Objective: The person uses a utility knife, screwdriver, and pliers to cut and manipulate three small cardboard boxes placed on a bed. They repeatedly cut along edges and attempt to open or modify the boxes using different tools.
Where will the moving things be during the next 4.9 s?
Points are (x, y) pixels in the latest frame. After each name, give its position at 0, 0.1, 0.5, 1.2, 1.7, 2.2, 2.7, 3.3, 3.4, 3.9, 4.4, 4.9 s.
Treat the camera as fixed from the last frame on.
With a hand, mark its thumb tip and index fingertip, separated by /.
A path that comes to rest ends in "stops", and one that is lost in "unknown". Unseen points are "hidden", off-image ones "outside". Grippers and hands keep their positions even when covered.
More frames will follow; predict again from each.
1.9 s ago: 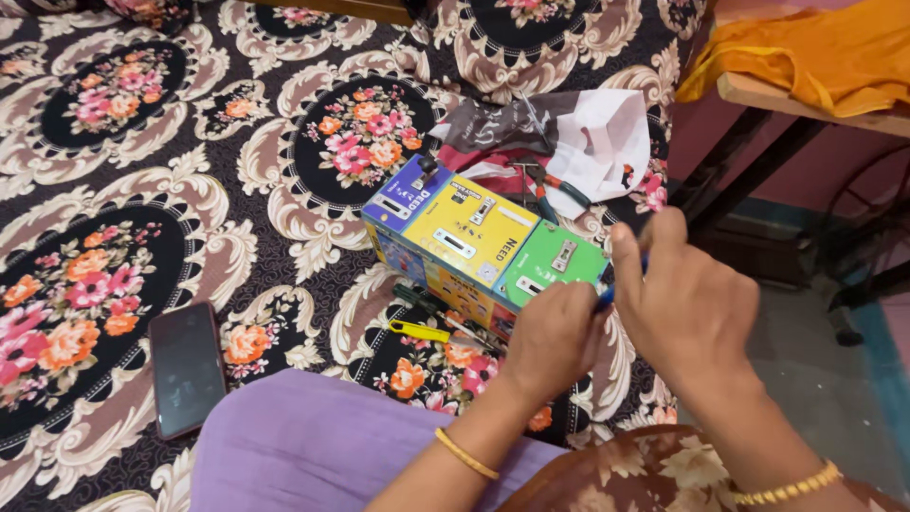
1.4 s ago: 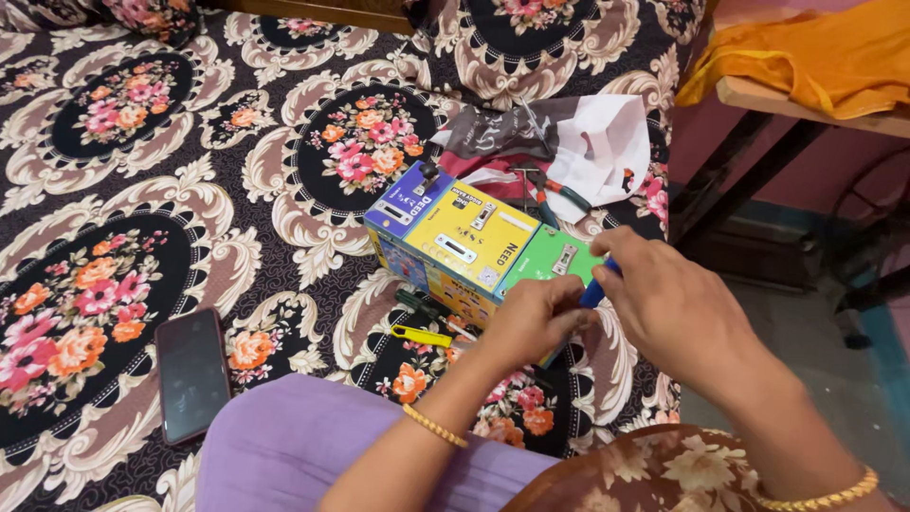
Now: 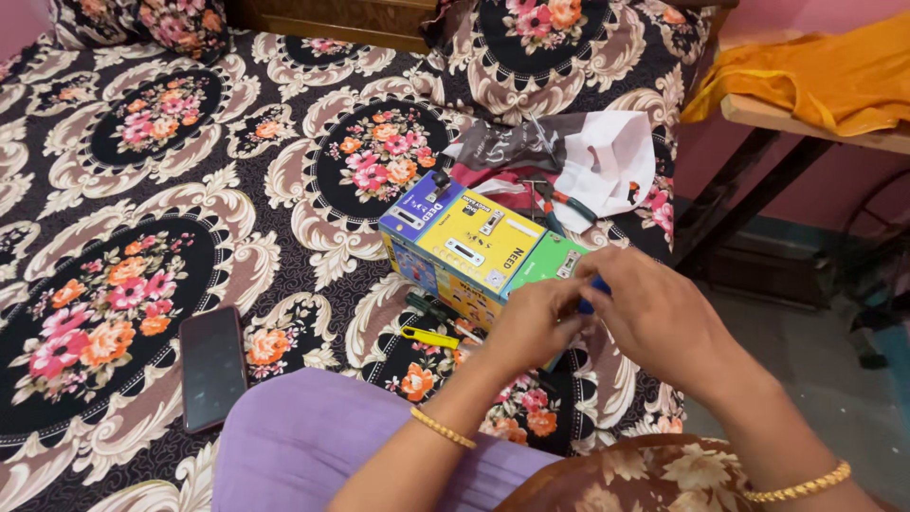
blue-handled knife: (589, 300) (598, 284) (596, 308) (612, 305) (605, 301) (625, 302) (599, 293) (605, 311) (606, 313) (599, 301) (650, 299) (643, 293)
left hand: (590, 324)/(588, 302) (590, 319)/(585, 300) (601, 327)/(600, 307) (614, 323)/(608, 297) (608, 324)/(598, 304) (617, 314)/(609, 309) (613, 303)/(597, 291) (556, 316)/(561, 302) (555, 326)/(559, 306) (585, 327)/(574, 311) (544, 324)/(539, 309) (543, 322)/(535, 310)
right hand: (581, 296)/(589, 263) (583, 285)/(602, 253) (596, 291)/(602, 269) (619, 289)/(624, 266) (626, 276)/(632, 262) (633, 265)/(659, 268) (617, 267)/(615, 260) (607, 268)/(626, 284) (609, 275)/(629, 288) (591, 293)/(619, 279) (664, 280)/(651, 290) (648, 281)/(643, 289)

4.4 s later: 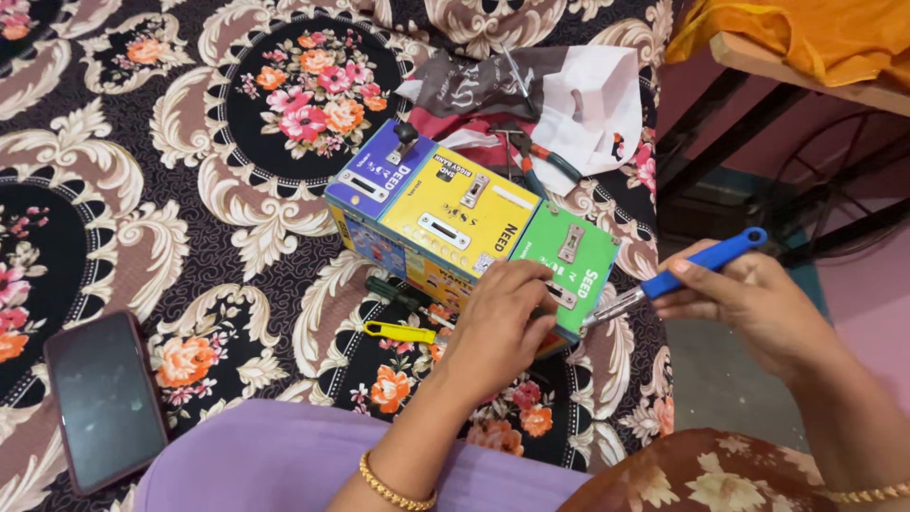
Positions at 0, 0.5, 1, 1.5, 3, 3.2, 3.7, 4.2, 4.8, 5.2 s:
blue-handled knife: (665, 283) (664, 279) (625, 260) (615, 307) (578, 231) (575, 236) (584, 222) (517, 380) (520, 383) hidden
pliers with red and dark green handles: (536, 156) (536, 156) (536, 156) (536, 156) (536, 156) (536, 156) (536, 156) (536, 156) (536, 156) (551, 171)
left hand: (551, 322)/(546, 305) (550, 319)/(541, 307) (551, 328)/(540, 316) (550, 322)/(539, 311) (568, 361)/(547, 300) (577, 362)/(546, 295) (531, 342)/(494, 229) (412, 307)/(412, 286) (424, 312)/(426, 312) (440, 314)/(439, 307)
right hand: (684, 263)/(665, 272) (671, 267)/(659, 273) (631, 243)/(620, 250) (618, 284)/(608, 299) (560, 232)/(563, 221) (570, 231)/(565, 221) (569, 227)/(575, 205) (505, 392)/(501, 368) (591, 224)/(587, 208) (545, 208)/(567, 170)

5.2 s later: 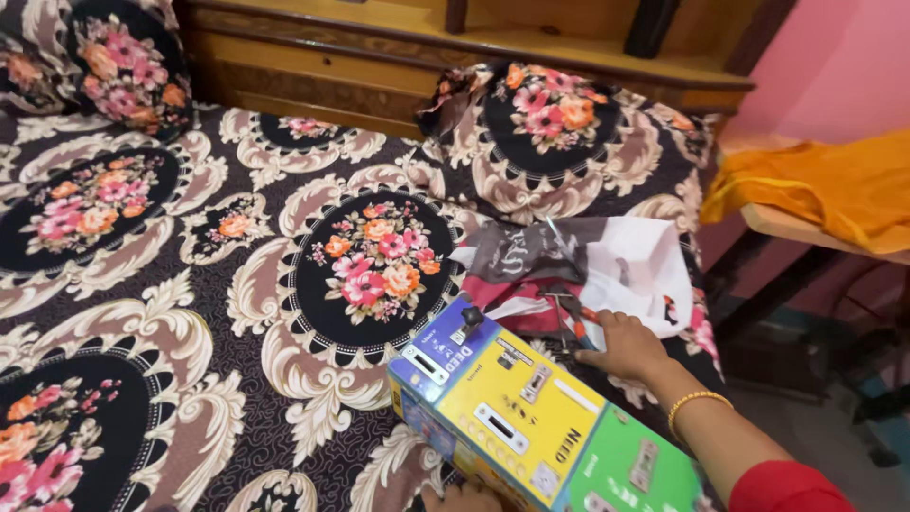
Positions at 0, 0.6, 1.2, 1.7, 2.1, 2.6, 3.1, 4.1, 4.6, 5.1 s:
pliers with red and dark green handles: (583, 319) (734, 421) (673, 440) (675, 444) (667, 421) (680, 432) (686, 422) (648, 423) (643, 441) (584, 419)
yellow-handled knife and green screwdriver bunch: (457, 501) (457, 501) (457, 501) (457, 501) (457, 501) (457, 501) (457, 501) (457, 501) (457, 501) outside
left hand: (478, 479)/(477, 468) (612, 467)/(552, 397) outside/(553, 395) (648, 508)/(555, 394) (600, 454)/(554, 394) (572, 444)/(554, 395) (581, 445)/(557, 394) (647, 507)/(549, 389) outside/(557, 394) outside/(473, 495)
right hand: (581, 355)/(598, 315) (743, 460)/(707, 384) (698, 493)/(651, 422) (671, 475)/(633, 408) (664, 446)/(658, 411) (675, 411)/(680, 425) (664, 402)/(685, 428) (648, 385)/(666, 408) (636, 396)/(658, 422) (585, 423)/(602, 413)

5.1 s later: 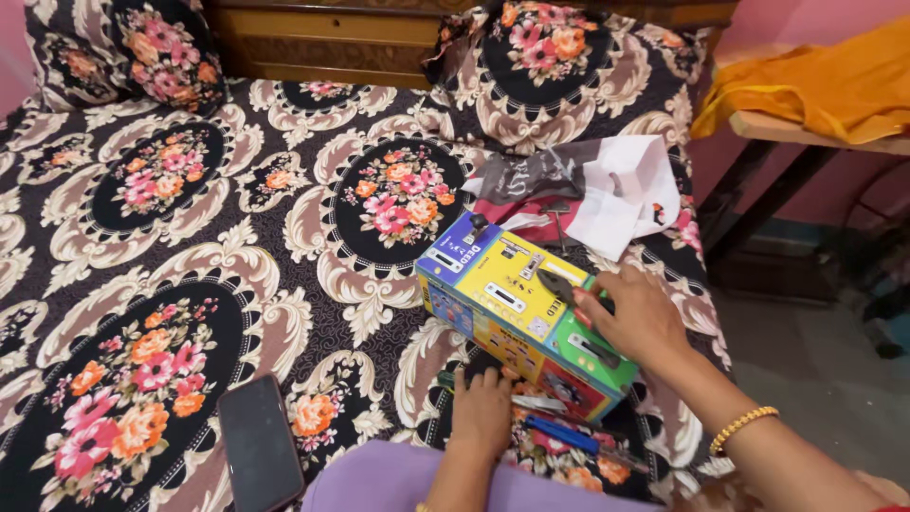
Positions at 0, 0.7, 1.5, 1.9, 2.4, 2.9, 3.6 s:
blue, yellow and green money box: (520, 309) (520, 309) (520, 309) (520, 309) (597, 337) (715, 407) (834, 351)
blue-handled knife: (583, 442) (547, 431) (738, 276) (675, 302) (722, 408) outside hidden
yellow-handled knife and green screwdriver bunch: (512, 400) (469, 401) (566, 254) (481, 258) (511, 250) (602, 294) (670, 255)
left hand: (497, 397)/(499, 379) (455, 377)/(452, 378) (566, 274)/(544, 267) (487, 282)/(482, 272) (514, 266)/(513, 263) (638, 276)/(654, 278) (711, 254)/(719, 228)
right hand: (579, 300)/(594, 296) (560, 470)/(550, 423) (701, 263)/(690, 273) (665, 295)/(657, 311) (760, 402)/(735, 381) outside outside

